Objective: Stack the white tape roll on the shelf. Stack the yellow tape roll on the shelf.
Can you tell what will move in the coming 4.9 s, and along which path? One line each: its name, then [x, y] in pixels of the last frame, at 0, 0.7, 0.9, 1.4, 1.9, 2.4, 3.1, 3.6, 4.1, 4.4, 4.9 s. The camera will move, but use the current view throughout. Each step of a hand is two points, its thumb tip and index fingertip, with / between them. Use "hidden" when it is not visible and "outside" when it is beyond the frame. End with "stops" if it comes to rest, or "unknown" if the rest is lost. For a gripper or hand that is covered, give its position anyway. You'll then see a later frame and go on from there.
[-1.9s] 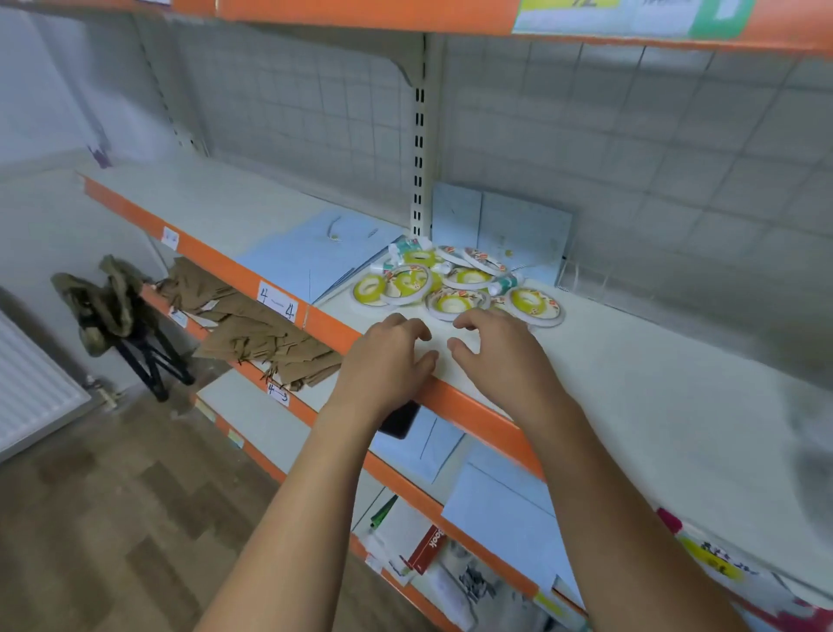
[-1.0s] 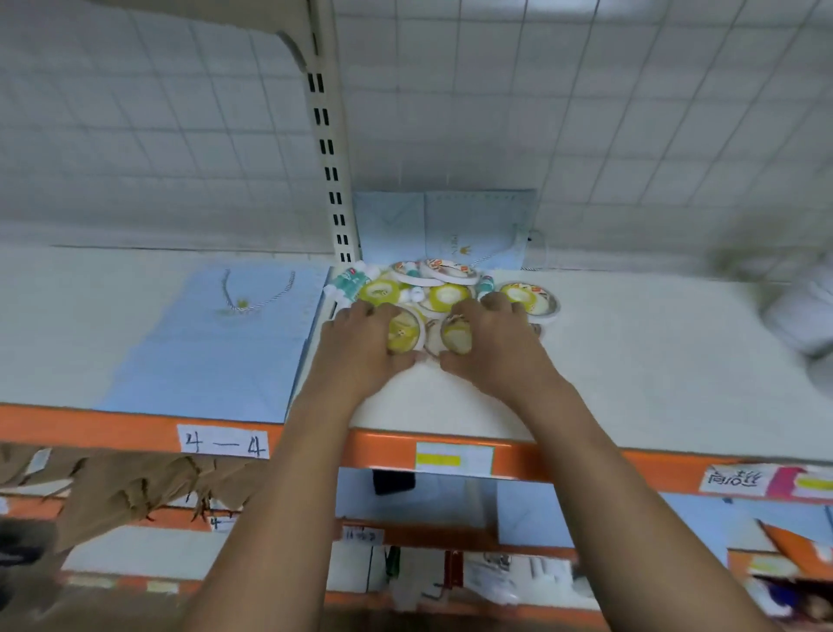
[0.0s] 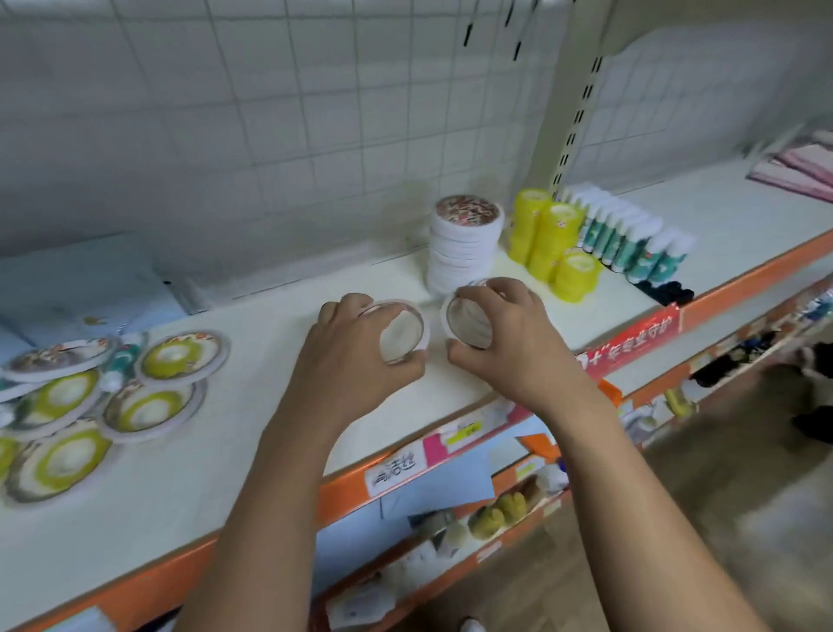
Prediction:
white tape roll: [394, 331] [501, 288] [513, 291] [509, 291] [504, 291] stops
white tape roll: [474, 317] [508, 298] [513, 301] [506, 304] [502, 304] [500, 304] hidden hidden hidden hidden hidden
yellow tape roll: [68, 460] [68, 460] [68, 460] [68, 460] [68, 460] [68, 460] [68, 460] [68, 460] [76, 448] [60, 424] [113, 400]
yellow tape roll: [173, 358] [173, 358] [173, 358] [173, 358] [173, 358] [173, 358] [173, 358] [173, 358] [166, 357] [174, 354] [212, 364]
left hand: [421, 353]/[404, 303] [525, 305]/[476, 284] [538, 311]/[488, 281] [535, 316]/[485, 289] [521, 329]/[488, 303] [483, 346]/[439, 304] [184, 452]/[158, 431] [64, 469]/[60, 436] [86, 460]/[80, 428] [67, 434]/[56, 388] [123, 403]/[125, 368]
right hand: [447, 348]/[459, 295] [506, 339]/[510, 265] [514, 337]/[510, 291] [517, 334]/[513, 297] [520, 339]/[519, 307] [552, 314]/[550, 283] [198, 439]/[194, 427] [138, 440]/[129, 437] [160, 374]/[152, 357] [147, 362]/[158, 348] [170, 396]/[184, 368]

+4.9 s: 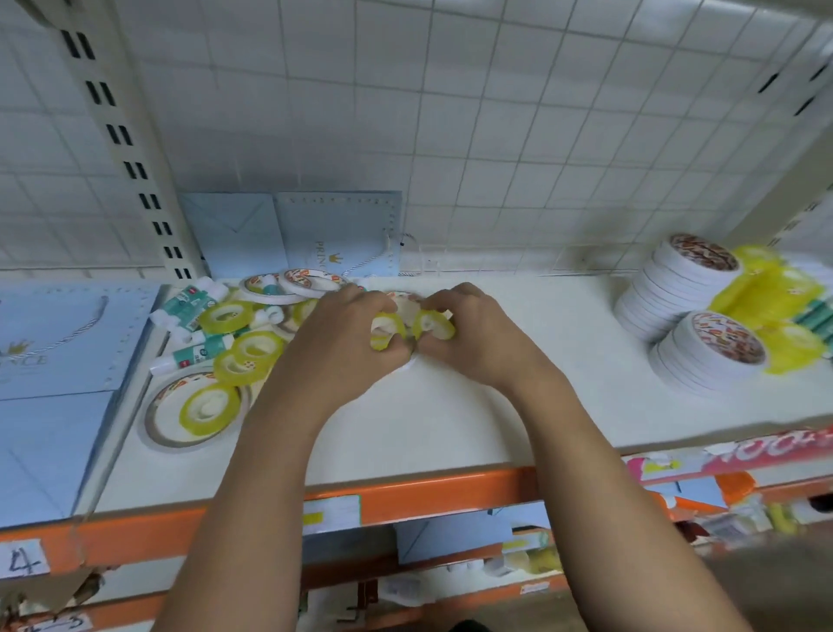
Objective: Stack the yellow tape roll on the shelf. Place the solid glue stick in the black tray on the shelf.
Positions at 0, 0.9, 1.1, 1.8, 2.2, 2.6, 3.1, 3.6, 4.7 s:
yellow tape roll: [384, 331] [793, 324] [805, 325] [826, 330] [804, 328] [809, 328] [802, 322] stops
yellow tape roll: [435, 324] [811, 338] [813, 334] [787, 341] [786, 341] [792, 339] [789, 333] [795, 338] [801, 336]
left hand: [405, 337]/[398, 308] [818, 335]/[796, 302] [832, 332]/[799, 302] outside/[808, 314] [823, 347]/[782, 307] [820, 349]/[785, 329] [801, 339]/[773, 339] [811, 351]/[778, 333] [803, 366]/[758, 346]
right hand: [420, 342]/[426, 321] [823, 344]/[817, 304] [829, 342]/[826, 300] [809, 358]/[800, 331] [810, 352]/[803, 337] [809, 356]/[811, 347] [807, 360]/[801, 345] [807, 361]/[806, 346] outside

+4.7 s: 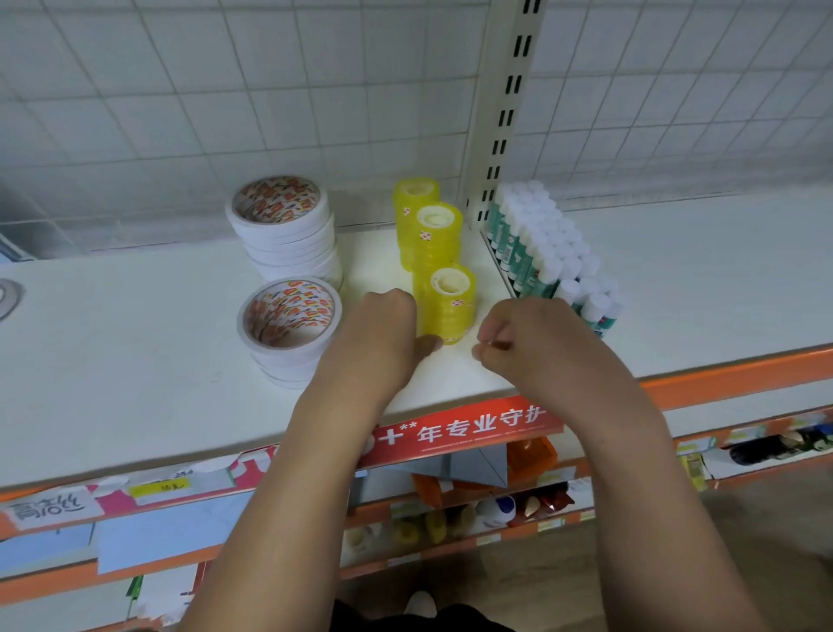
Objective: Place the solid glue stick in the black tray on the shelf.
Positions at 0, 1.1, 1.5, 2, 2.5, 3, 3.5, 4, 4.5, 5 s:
green and white glue stick: hidden outside outside outside outside outside outside [186, 363] [465, 367] [557, 366]
green and white glue stick: hidden outside outside outside outside outside outside [50, 376] [400, 394] [513, 370]
left hand: [439, 337]/[409, 314] outside outside outside outside outside outside [57, 385]/[83, 359] [392, 404]/[415, 377] [509, 369]/[519, 352]
right hand: [472, 345]/[479, 334] outside outside outside outside outside outside [137, 389]/[128, 356] [451, 385]/[440, 357] [557, 379]/[544, 344]

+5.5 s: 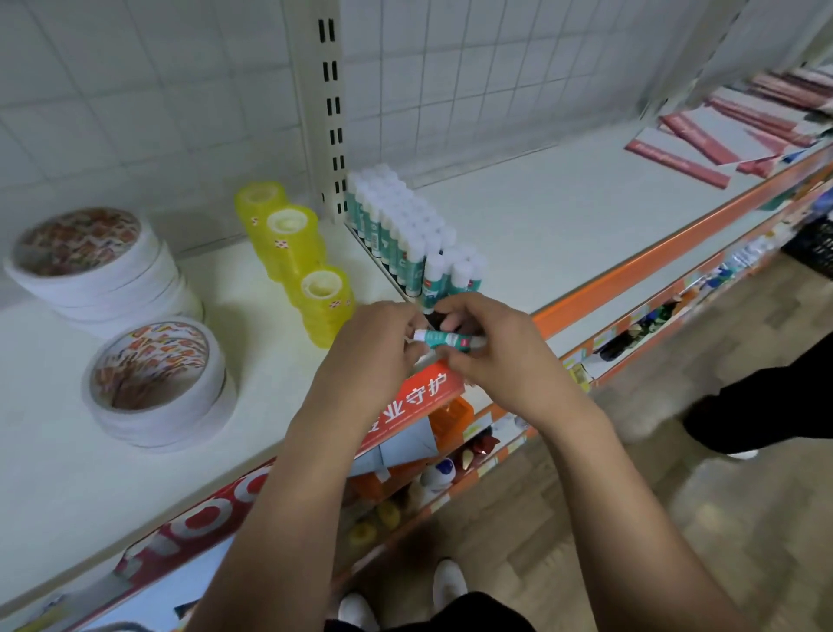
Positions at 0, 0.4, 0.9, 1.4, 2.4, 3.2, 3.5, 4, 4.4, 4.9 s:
green and white glue stick: [446, 340] [454, 302] [449, 286] [444, 287] stops
green and white glue stick: hidden hidden hidden [370, 384] [402, 354] [470, 325] [473, 294] stops
left hand: [424, 339]/[423, 325] [442, 321]/[439, 313] [445, 315]/[436, 317] [444, 312]/[433, 313] [385, 354]/[396, 346] [451, 304]/[449, 296] [460, 323]/[454, 322] [465, 333]/[451, 325] [455, 332]/[442, 320] [457, 330]/[441, 322]
right hand: [446, 350]/[436, 312] [443, 318]/[443, 277] [470, 322]/[457, 323] [462, 323]/[453, 329] [416, 348]/[411, 334] [480, 330]/[463, 310] [481, 311]/[480, 296] [473, 310]/[480, 305] [473, 312]/[482, 306] [469, 316]/[481, 312]

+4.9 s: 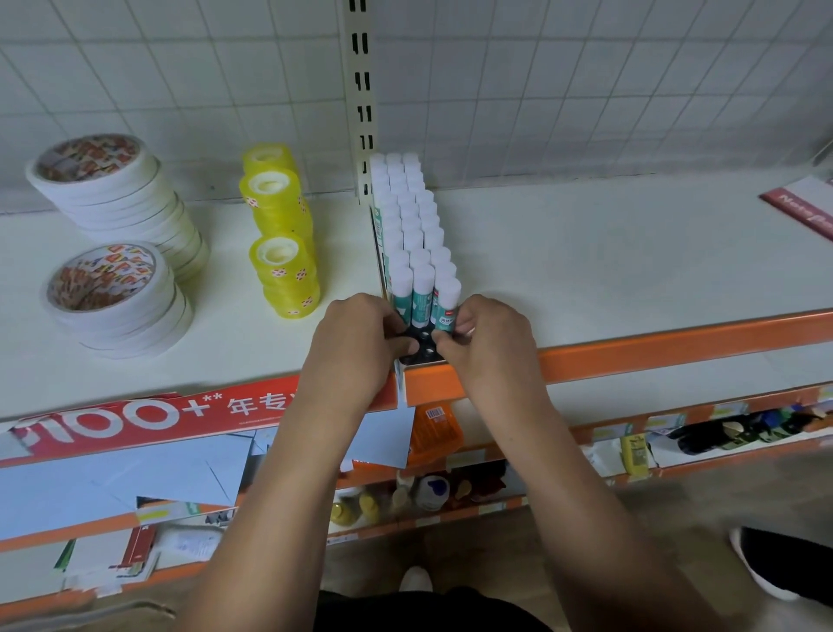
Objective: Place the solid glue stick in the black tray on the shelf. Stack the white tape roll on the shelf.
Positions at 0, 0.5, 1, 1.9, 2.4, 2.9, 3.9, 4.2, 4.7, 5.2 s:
white tape roll: hidden hidden outside outside outside outside outside outside [43, 268] [36, 271]
white tape roll: hidden outside outside outside outside outside [85, 261] [112, 270] [106, 275] [71, 287]
left hand: [415, 341]/[404, 327] [357, 329]/[342, 333] outside outside outside outside outside outside [111, 306]/[79, 219] [57, 319]/[76, 269]
right hand: [435, 330]/[452, 331] [377, 316]/[376, 293] outside outside outside outside outside/[78, 210] [30, 314]/[124, 218] [68, 334]/[122, 279] [70, 338]/[125, 291]

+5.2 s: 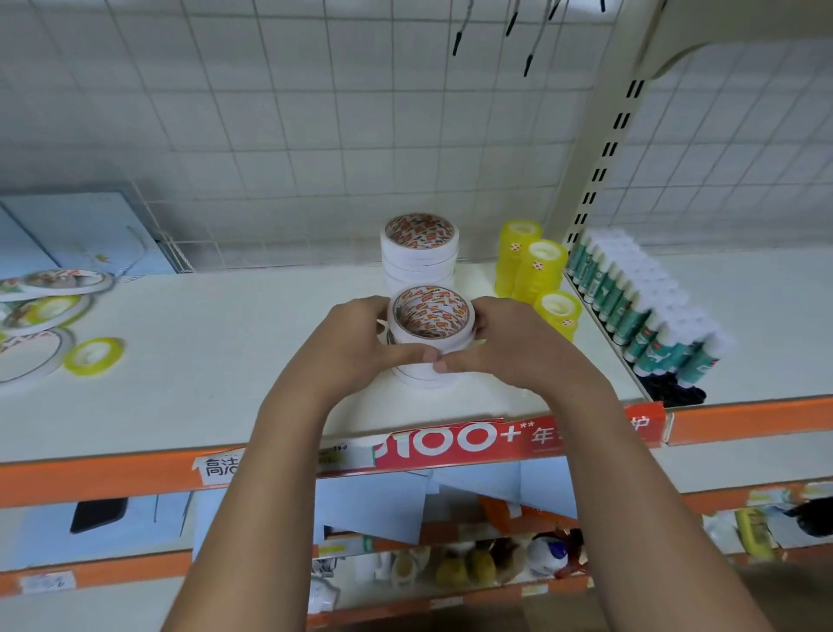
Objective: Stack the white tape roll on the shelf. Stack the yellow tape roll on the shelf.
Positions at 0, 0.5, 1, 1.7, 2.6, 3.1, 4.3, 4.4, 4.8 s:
white tape roll: [431, 327] [432, 324] [430, 326] [398, 329] hidden hidden hidden hidden hidden
yellow tape roll: [94, 356] [94, 356] [94, 356] [94, 356] [51, 348] [1, 344] [111, 357] [155, 357] [399, 327]
yellow tape roll: outside outside outside outside outside outside [44, 356] [88, 352] [325, 312]
left hand: [438, 352]/[414, 313] [432, 371]/[415, 315] [426, 373]/[411, 315] [176, 376]/[169, 348] outside outside [54, 366]/[62, 324] [95, 365]/[113, 318] [335, 329]/[351, 285]
right hand: [431, 367]/[446, 332] [433, 382]/[456, 336] [429, 381]/[458, 332] [186, 359]/[200, 328] [21, 367]/[32, 324] outside [73, 373]/[84, 328] [115, 373]/[129, 328] [363, 347]/[375, 297]

